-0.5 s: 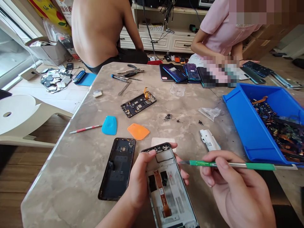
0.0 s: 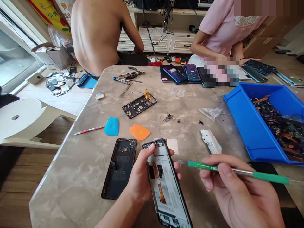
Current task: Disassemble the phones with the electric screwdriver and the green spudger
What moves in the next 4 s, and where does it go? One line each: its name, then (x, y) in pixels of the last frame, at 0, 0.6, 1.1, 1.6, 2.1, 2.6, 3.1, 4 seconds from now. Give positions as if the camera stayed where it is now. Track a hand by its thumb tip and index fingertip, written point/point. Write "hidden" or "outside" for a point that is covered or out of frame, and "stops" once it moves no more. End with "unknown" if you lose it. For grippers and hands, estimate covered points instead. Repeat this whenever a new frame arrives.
green spudger: hidden (201, 169) hidden (205, 179) (193, 189) (209, 179) stops
cracked phone screen with metal frame: (165, 185) (164, 175) (162, 176) (166, 179) (171, 179) (171, 179) (165, 175) (159, 175)
black phone back cover: (119, 168) (119, 168) (119, 168) (119, 168) (119, 168) (123, 163) (129, 160) (129, 174)
left hand: (157, 146)/(165, 143) (141, 137)/(162, 134) (136, 140)/(166, 136) (144, 142)/(176, 145) (162, 155)/(160, 133) (129, 174)/(110, 167) (129, 177)/(116, 169) (123, 175)/(124, 172)
right hand: (218, 162)/(204, 161) (202, 163)/(194, 160) (197, 170)/(189, 168) (212, 165)/(207, 187) (185, 166)/(194, 180) (180, 180)/(193, 178) (170, 187)/(178, 174) (162, 184)/(167, 168)

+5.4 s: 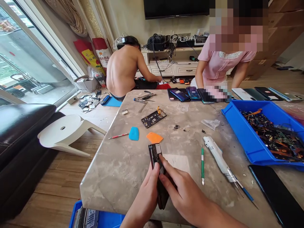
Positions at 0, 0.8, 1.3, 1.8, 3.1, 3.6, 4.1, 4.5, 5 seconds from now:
cracked phone screen with metal frame: (161, 174) (175, 173) (175, 176) (178, 186) (182, 163) (186, 169) (173, 156) (165, 150) (160, 148)
black phone back cover: (155, 166) (169, 174) (169, 175) (169, 178) (169, 159) (175, 166) hidden hidden hidden
left hand: (157, 164)/(161, 158) (176, 182)/(170, 164) (175, 180)/(169, 165) unknown
right hand: (161, 174)/(157, 157) (171, 166)/(170, 150) (170, 166)/(171, 154) (168, 160)/(168, 152) (194, 145)/(190, 146) (195, 148)/(190, 149) (191, 145)/(182, 151) (169, 162)/(168, 177) (167, 167)/(173, 180)

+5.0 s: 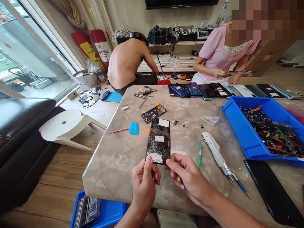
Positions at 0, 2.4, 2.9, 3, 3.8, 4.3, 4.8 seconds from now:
opened black phone with orange flex cables: (153, 113) (153, 113) (154, 113) (152, 112) (179, 155) (173, 154) (175, 154)
white electric screwdriver: (216, 151) (216, 151) (209, 147) (209, 144) (264, 154) (205, 157) (204, 151)

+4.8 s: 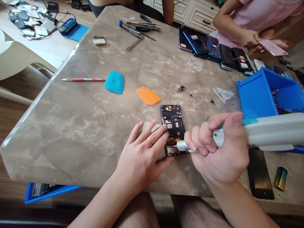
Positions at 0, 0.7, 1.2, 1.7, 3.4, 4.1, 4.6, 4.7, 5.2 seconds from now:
white electric screwdriver: (252, 133) (245, 128) (245, 147) (244, 173) (252, 173) (249, 158) (257, 158) (258, 158) (258, 178)

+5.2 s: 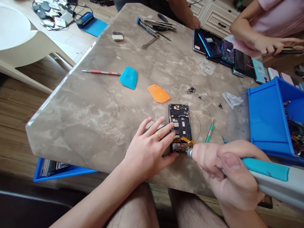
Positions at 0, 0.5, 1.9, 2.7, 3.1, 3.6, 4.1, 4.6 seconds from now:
white electric screwdriver: (264, 175) (269, 162) (265, 177) (270, 156) (261, 152) (260, 154) (266, 160) (271, 159)
right hand: (222, 150)/(224, 173) (240, 137)/(240, 170) (221, 148)/(222, 178) (250, 136)/(231, 148) (231, 132)/(222, 151) (223, 134)/(216, 151) (235, 139)/(225, 152) (244, 139)/(235, 155)

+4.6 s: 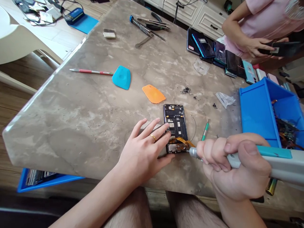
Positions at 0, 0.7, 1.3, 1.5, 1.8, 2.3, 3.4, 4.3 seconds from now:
white electric screwdriver: (266, 161) (265, 168) (270, 169) (263, 164) (265, 161) (271, 170) (269, 163) (269, 169)
right hand: (238, 141)/(231, 157) (234, 148)/(227, 170) (249, 151)/(236, 169) (278, 147)/(252, 158) (266, 141)/(246, 154) (253, 150)/(242, 169) (255, 144)/(244, 160) (238, 149)/(236, 175)

